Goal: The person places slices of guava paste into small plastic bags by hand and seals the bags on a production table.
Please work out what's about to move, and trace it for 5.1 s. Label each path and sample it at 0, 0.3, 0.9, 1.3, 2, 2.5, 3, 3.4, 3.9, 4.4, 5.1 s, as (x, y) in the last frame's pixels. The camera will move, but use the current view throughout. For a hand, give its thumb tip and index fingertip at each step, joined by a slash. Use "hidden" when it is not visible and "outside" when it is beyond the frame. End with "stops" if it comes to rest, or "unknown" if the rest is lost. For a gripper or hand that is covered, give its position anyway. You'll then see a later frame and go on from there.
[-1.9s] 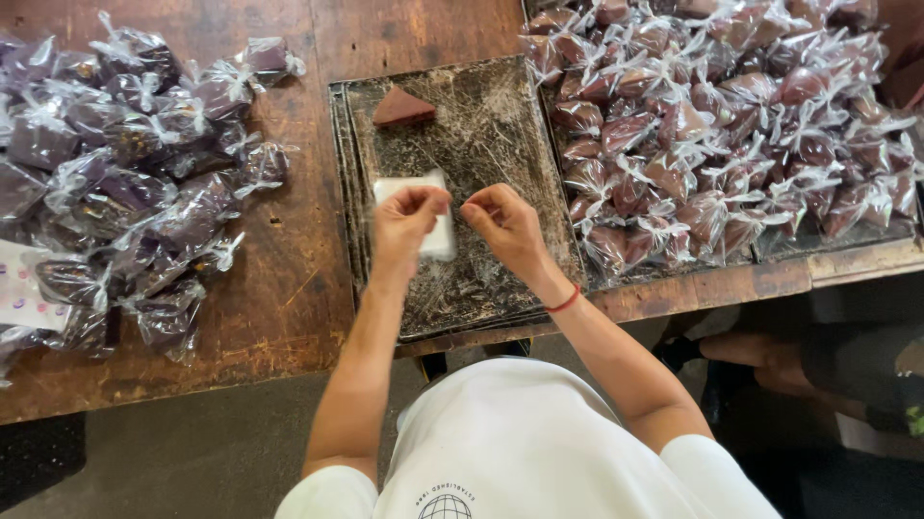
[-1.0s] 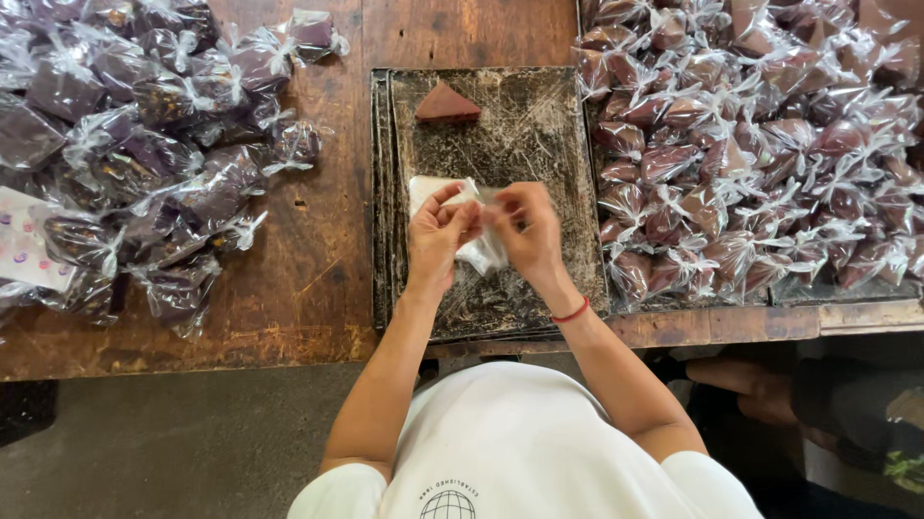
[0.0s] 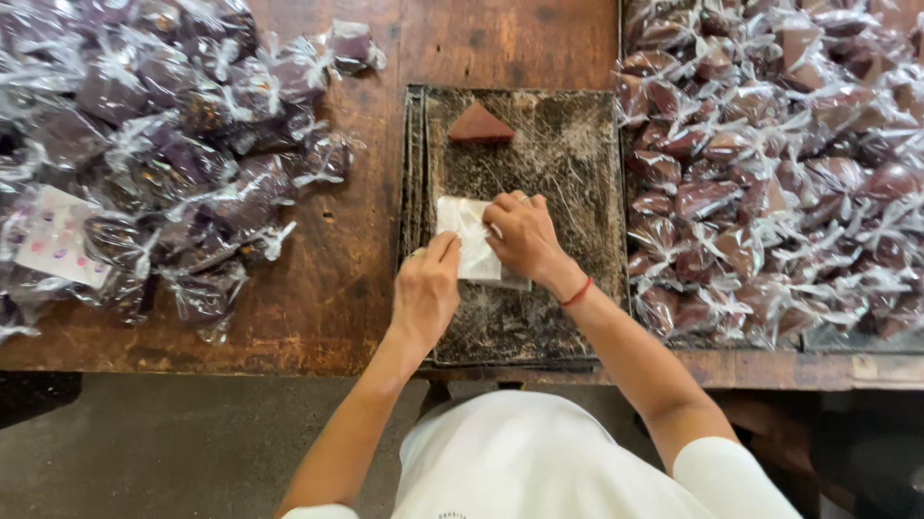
triangular guava paste slice: (478, 125) (478, 122) (466, 199) (508, 247) (532, 197) (524, 279) (513, 261) (593, 219) hidden hidden hidden
small clear plastic bag: (465, 234) (429, 222) (471, 198) (514, 241) (547, 213) (529, 282) (520, 264) (597, 217) hidden hidden hidden
stack of plastic bags: (468, 238) (468, 238) (468, 238) (468, 238) (468, 238) (468, 238) (468, 238) (479, 247) (477, 249) (522, 267) (821, 319)
left hand: (447, 263)/(457, 237) (400, 252)/(401, 218) (463, 210)/(471, 168) (492, 225)/(502, 191) (499, 209)/(487, 206) (515, 254)/(511, 245) (515, 244)/(515, 242) (469, 229)/(460, 206) (466, 256)/(460, 225) (515, 263)/(522, 252) (839, 327)/(819, 304)
right hand: (485, 234)/(488, 220) (492, 142)/(503, 99) (500, 243)/(475, 223) (533, 270)/(533, 261) (529, 259)/(530, 253) (532, 238)/(524, 232) (533, 258)/(531, 251) (639, 208)/(628, 215) (486, 253)/(511, 246) (537, 275)/(542, 255) outside

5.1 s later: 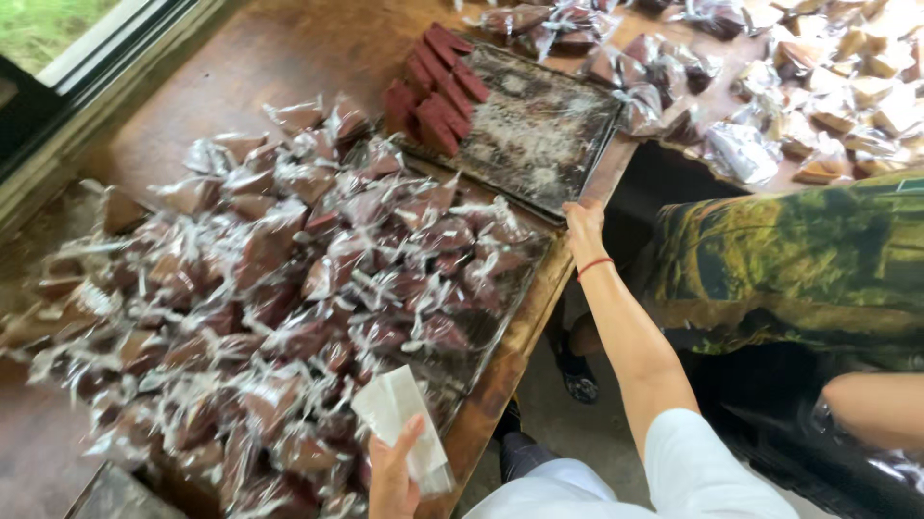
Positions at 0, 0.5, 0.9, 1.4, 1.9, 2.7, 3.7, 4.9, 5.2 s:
stack of plastic bags: (403, 428) (491, 237) (503, 138) (336, 216) (236, 436) outside outside outside outside
worn metal tray with guava slices: (513, 127) (510, 90) (543, 32) (372, 117) (215, 260) outside outside stops
left hand: (412, 425)/(403, 399) (487, 234)/(492, 230) (524, 130)/(518, 128) (381, 213)/(372, 231) (301, 396)/(282, 398) outside outside outside outside
right hand: (562, 200)/(575, 196) (549, 163)/(554, 171) (578, 134)/(578, 142) (479, 157)/(476, 154) (423, 266)/(427, 242) outside outside outside outside

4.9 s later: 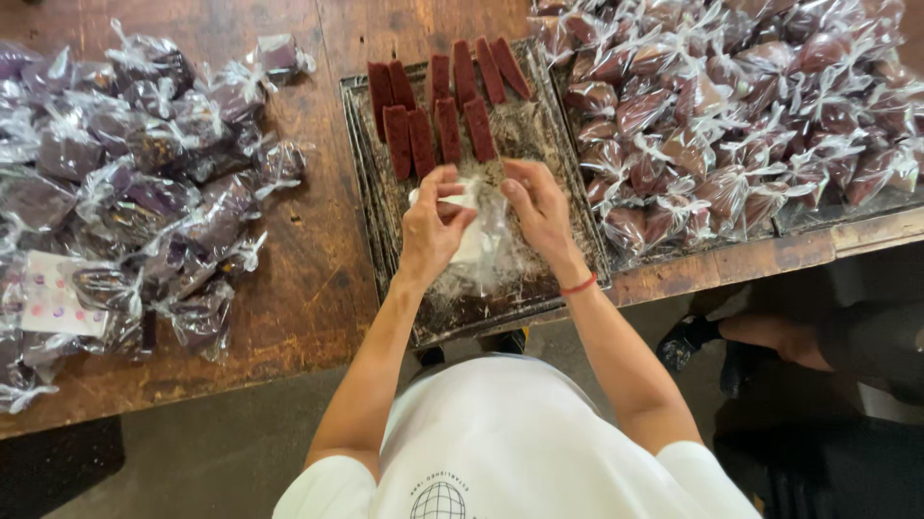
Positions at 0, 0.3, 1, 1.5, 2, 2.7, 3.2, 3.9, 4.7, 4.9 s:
guava paste slice: (479, 130) (479, 130) (479, 130) (479, 130) (479, 130) (479, 130) (479, 130) (423, 161) (423, 174) (423, 177)
small clear plastic bag: (488, 216) (469, 220) (468, 215) (463, 212) (463, 198) (440, 203) (430, 198) (428, 157) (433, 192) (432, 201)
left hand: (472, 216)/(454, 174) (464, 208)/(433, 155) (422, 169)/(437, 163) (446, 186)/(451, 181) (442, 184)/(443, 179) (414, 200)/(417, 192) (405, 225)/(414, 208) (408, 188)/(419, 142) (421, 199)/(438, 142) (413, 206)/(437, 150)
right hand: (507, 184)/(506, 168) (453, 169)/(451, 169) (436, 192)/(452, 188) (440, 155)/(465, 179) (456, 148)/(477, 179) (455, 189)/(460, 193) (458, 185)/(458, 176) (456, 174)/(441, 164) (434, 184)/(426, 189) (430, 201)/(421, 197)

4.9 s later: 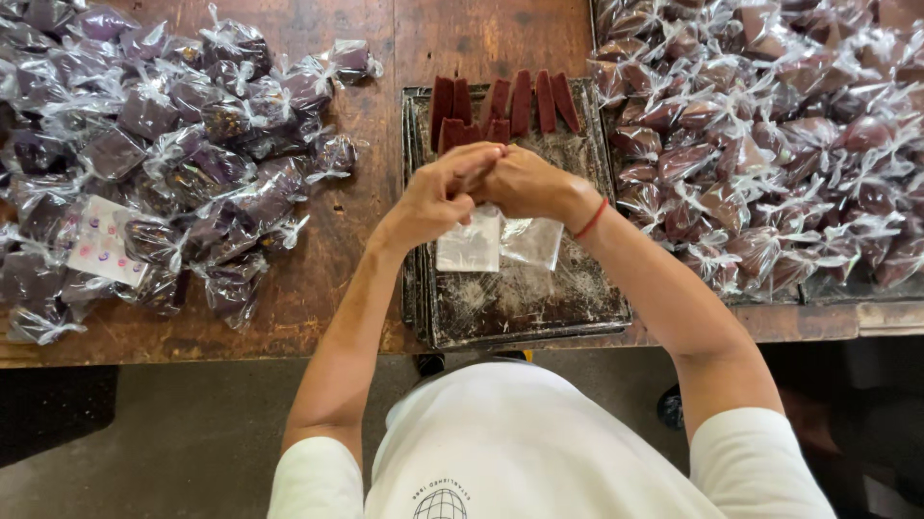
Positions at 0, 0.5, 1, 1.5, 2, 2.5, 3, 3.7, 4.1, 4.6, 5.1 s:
guava paste slice: (479, 177) (478, 185) (499, 177) (519, 250) (537, 250) hidden hidden hidden hidden hidden hidden
small clear plastic bag: (481, 202) (481, 181) (498, 178) (521, 247) (539, 246) hidden hidden hidden hidden hidden hidden
small clear plastic bag: (531, 241) (531, 241) (531, 241) (531, 241) (531, 241) (536, 215) (550, 218) (517, 192) (498, 196) (487, 198) (450, 183)
small clear plastic bag: hidden hidden hidden hidden hidden hidden hidden hidden (538, 181) (532, 199) (532, 199)
left hand: (465, 202)/(497, 153) (454, 174)/(453, 168) (478, 187)/(488, 197) (513, 220)/(503, 218) (526, 218)/(524, 227) (510, 197)/(507, 200) (533, 209)/(530, 186) (504, 197)/(499, 180) (483, 200)/(473, 173) (475, 219)/(476, 215) (431, 217)/(435, 185)
right hand: (476, 203)/(468, 198) (514, 179)/(516, 180) (500, 217)/(493, 217) (518, 219)/(510, 217) (567, 242)/(571, 239) (690, 180)/(684, 172) (555, 195)/(551, 186) (516, 200)/(525, 188) (535, 199)/(535, 199) (507, 207)/(509, 208) (503, 147)/(504, 127)

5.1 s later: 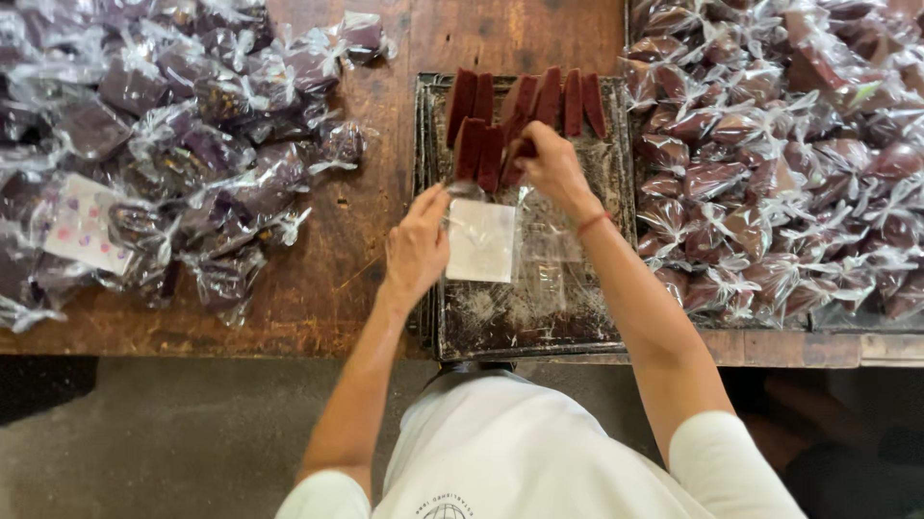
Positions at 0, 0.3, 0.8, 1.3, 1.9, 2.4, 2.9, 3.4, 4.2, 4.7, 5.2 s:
guava paste slice: (515, 159) (528, 165) (558, 182) (522, 225) (534, 170) (515, 269) (572, 257) (623, 238) hidden hidden hidden
small clear plastic bag: (462, 195) (486, 198) (496, 182) (514, 208) (525, 177) (510, 263) (557, 253) (601, 230) hidden hidden hidden
small clear plastic bag: (549, 238) (549, 238) (549, 238) (549, 238) (549, 238) (549, 238) (549, 238) (549, 238) (580, 231) (555, 218) (610, 226)
left hand: (437, 226)/(445, 192) (461, 221)/(484, 184) (471, 202)/(493, 158) (499, 221)/(529, 180) (499, 224)/(495, 223) (513, 230)/(521, 236) (560, 240)/(555, 234) (589, 197)/(581, 203) (527, 201)/(512, 187) (527, 182)/(523, 184) (567, 222)/(559, 193)
right hand: (519, 155)/(523, 134) (517, 228)/(489, 216) (579, 203)/(579, 184) (519, 224)/(514, 216) (567, 240)/(567, 226) (529, 246)/(521, 241) (565, 242)/(559, 235) (648, 213)/(648, 212) (615, 215)/(615, 210) (588, 244)/(585, 237) (606, 216)/(592, 215)

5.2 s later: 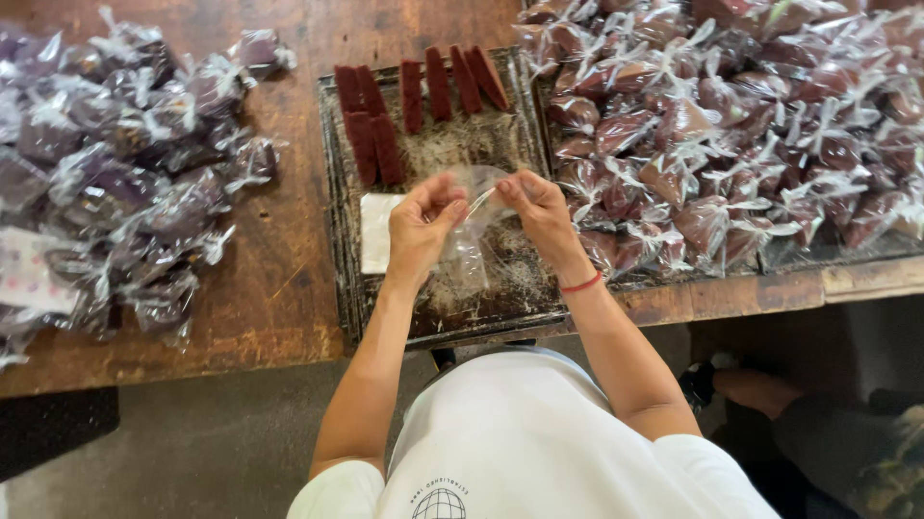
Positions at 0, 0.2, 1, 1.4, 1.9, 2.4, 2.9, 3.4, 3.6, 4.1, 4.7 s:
guava paste slice: (361, 147) (361, 147) (361, 147) (361, 147) (354, 162) (347, 189) (386, 189) (356, 176) (426, 275) (444, 269) (444, 245)
guava paste slice: (387, 150) (387, 150) (387, 150) (387, 150) (389, 167) (404, 225) stops
small clear plastic bag: (474, 202) (467, 219) (418, 232) (369, 208) (323, 245) (362, 214) (377, 189) (356, 182) (422, 270) (440, 264) (442, 238)
left hand: (464, 204)/(452, 177) (452, 206)/(454, 202) (406, 247)/(399, 227) (381, 255)/(376, 227) (325, 275)/(300, 245) (361, 223)/(360, 187) (378, 208)/(379, 164) (384, 244)/(381, 243) (366, 231)/(359, 219) (430, 235)/(432, 243) (441, 227)/(444, 229)
right hand: (501, 192)/(493, 193) (491, 193)/(502, 213) (448, 206)/(453, 203) (393, 227)/(389, 196) (360, 149)/(355, 133) (392, 196)/(383, 188) (418, 208)/(414, 197) (436, 217)/(432, 214) (435, 222)/(429, 219) (433, 221)/(427, 217) (458, 230)/(453, 219)

